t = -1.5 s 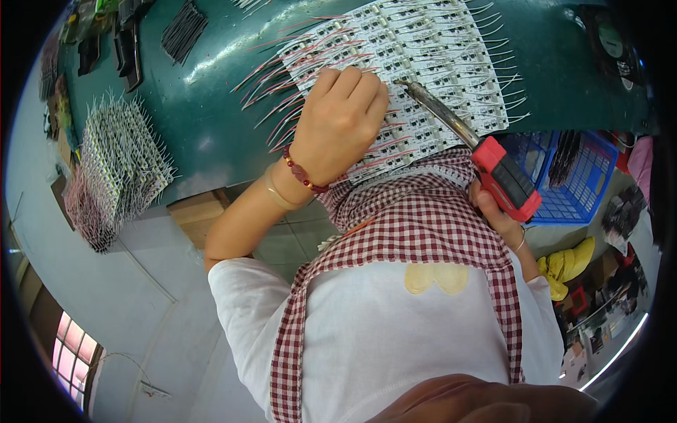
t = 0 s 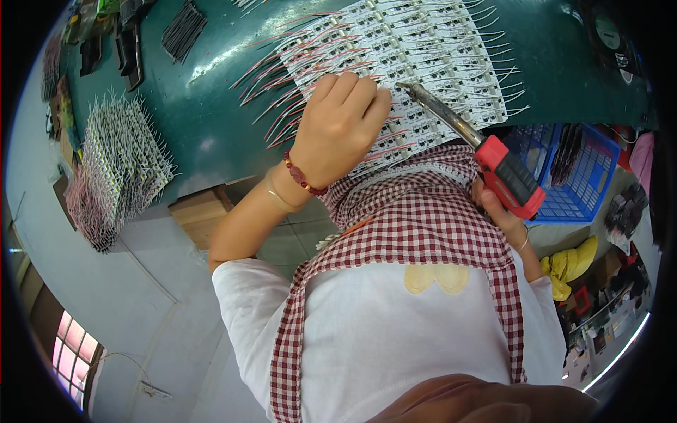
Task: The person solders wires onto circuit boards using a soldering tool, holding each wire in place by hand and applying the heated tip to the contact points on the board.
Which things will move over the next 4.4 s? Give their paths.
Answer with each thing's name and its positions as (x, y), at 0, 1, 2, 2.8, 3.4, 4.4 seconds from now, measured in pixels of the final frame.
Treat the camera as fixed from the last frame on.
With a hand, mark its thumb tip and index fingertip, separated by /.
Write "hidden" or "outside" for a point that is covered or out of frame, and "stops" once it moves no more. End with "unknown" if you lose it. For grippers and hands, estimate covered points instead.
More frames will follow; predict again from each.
red soldering gun: (494, 159) (499, 166) (495, 175) (501, 181) (495, 186) (502, 185)
left hand: (370, 109)/(385, 93) (373, 109)/(381, 93) (379, 124)/(393, 108) (386, 134)/(402, 121) stops
right hand: (476, 195)/(476, 185) (479, 201)/(479, 189) (475, 211)/(477, 202) (479, 215)/(481, 210) stops

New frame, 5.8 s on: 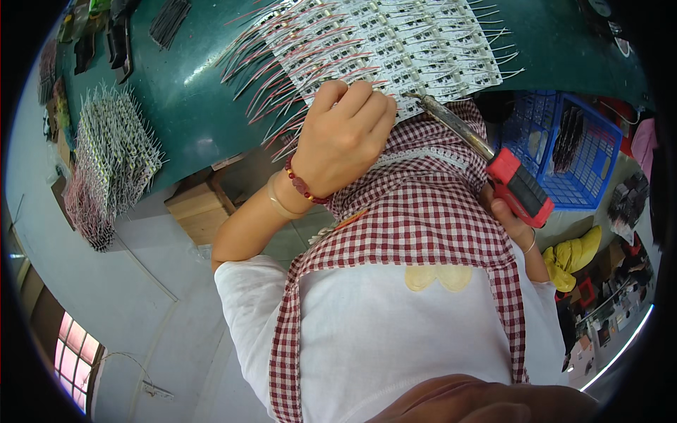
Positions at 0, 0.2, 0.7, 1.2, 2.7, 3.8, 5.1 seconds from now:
red soldering gun: (506, 170) (506, 176) (517, 158) (592, 186) (572, 223) (571, 222) (566, 230)
left hand: (378, 118)/(390, 103) (383, 131)/(398, 115) (377, 134)/(391, 113) (361, 79)/(339, 45) (451, 170)/(457, 153) (397, 220)/(407, 190) (377, 302)/(380, 287)
right hand: (486, 203)/(490, 194) (488, 205)/(491, 199) (500, 190)/(499, 179) (571, 207)/(569, 180) (544, 239)/(547, 215) (538, 237)/(539, 212) (533, 245)/(535, 218)

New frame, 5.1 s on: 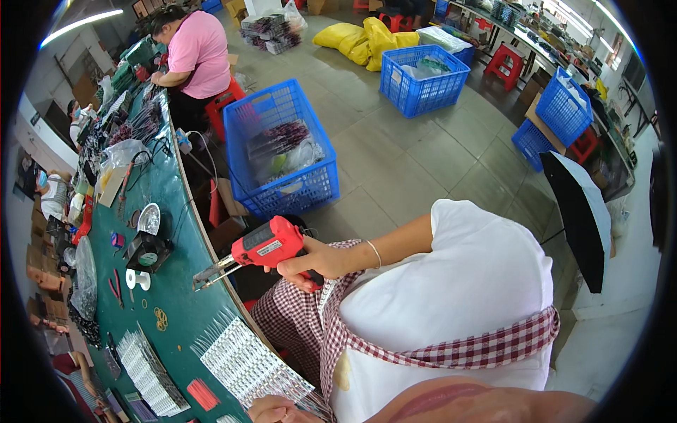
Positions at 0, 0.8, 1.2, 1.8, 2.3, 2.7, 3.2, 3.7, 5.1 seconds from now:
red soldering gun: (255, 247) (228, 289) (235, 284) (288, 283) (297, 276) (297, 274) (300, 279) (303, 273) (221, 274)
left hand: (290, 407)/(284, 407) (304, 383)/(297, 381) (304, 372)/(302, 376) (289, 366)/(289, 369) (287, 368)/(289, 371) (286, 369)/(288, 371) (288, 368)/(290, 372) (289, 371)/(291, 374) outside
right hand: (280, 268)/(272, 272) (252, 301)/(250, 305) (259, 288)/(256, 295) (311, 284)/(313, 284) (323, 278)/(322, 278) (326, 277)/(320, 277) (325, 283)/(322, 281) (329, 278)/(322, 279) (236, 272)/(237, 288)

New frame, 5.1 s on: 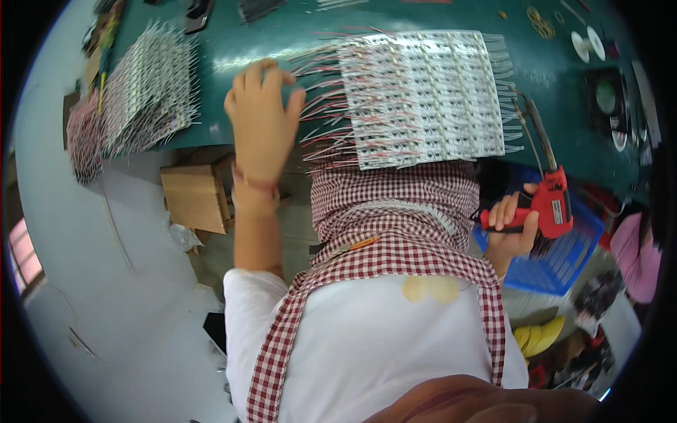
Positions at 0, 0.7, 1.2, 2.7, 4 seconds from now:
red soldering gun: (551, 192) (572, 169) (580, 181) (495, 117) (496, 137)
small bunch of black wires: hidden hidden outside (442, 162) (405, 53)
left hand: (297, 90)/(288, 79) (272, 11)/(267, 11) (269, 11)/(264, 9) (440, 168)/(440, 164) (388, 66)/(407, 59)
right hand: (540, 215)/(526, 181) (560, 195)/(545, 160) (563, 209)/(549, 170) (451, 173)/(473, 149) (472, 180)/(483, 171)

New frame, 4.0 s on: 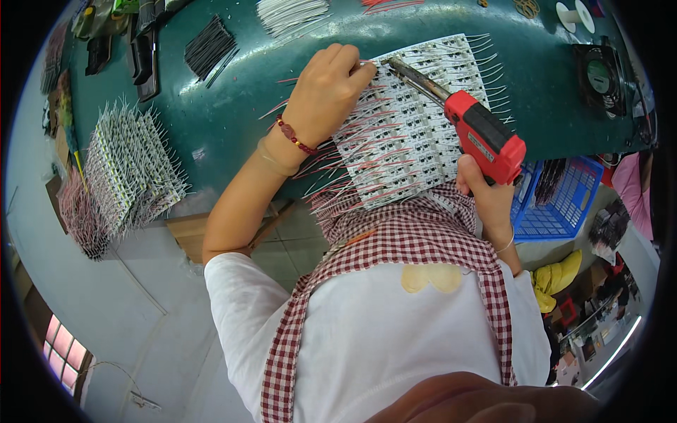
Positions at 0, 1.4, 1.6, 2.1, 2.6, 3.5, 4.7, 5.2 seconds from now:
red soldering gun: (468, 116) (474, 137) (473, 138) (478, 141) (476, 145) (472, 138) (467, 147) (470, 148)
small bunch of black wires: (369, 62) (376, 78) (376, 78) (375, 79) (375, 79) hidden (379, 90) (380, 91)
left hand: (357, 78)/(373, 67) (362, 95)/(378, 83) (364, 94)/(378, 84) (365, 95)/(377, 84) (354, 91)/(368, 80) (362, 93)/(375, 81) (364, 103)/(377, 93) (365, 101)/(377, 92)
right hand: (455, 159)/(463, 148) (460, 178)/(466, 166) (457, 179)/(463, 164) (460, 183)/(464, 165) (459, 184)/(462, 168) (454, 181)/(461, 166) (451, 185)/(454, 174) (453, 186)/(455, 173)

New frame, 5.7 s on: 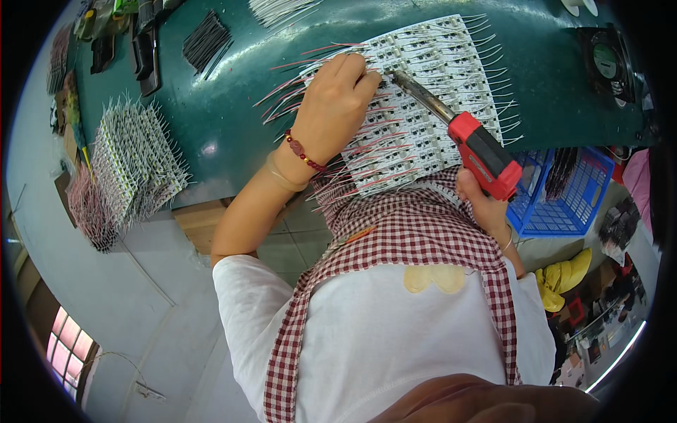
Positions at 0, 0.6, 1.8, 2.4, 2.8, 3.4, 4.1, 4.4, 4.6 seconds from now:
red soldering gun: (469, 135) (476, 136) (626, 146) (620, 180) (502, 132) (497, 162) (464, 181) (484, 175) (506, 167)
small bunch of black wires: (381, 77) hidden hidden (408, 128) (462, 164) (458, 188) (435, 202) (455, 197) (471, 197)
left hand: (364, 86)/(376, 78) (365, 87)/(376, 77) (341, 75)/(347, 72) (391, 120)/(403, 122) (442, 157)/(444, 155) (443, 179)/(445, 177) (436, 193)/(434, 187) (445, 193)/(447, 189) (460, 195)/(460, 190)
right hand: (452, 176)/(457, 165) (458, 175)/(462, 162) (618, 140)/(610, 139) (602, 166)/(607, 157) (477, 187)/(481, 165) (471, 215)/(484, 180) (456, 219)/(475, 187) (470, 215)/(484, 185) (480, 204)/(488, 190)

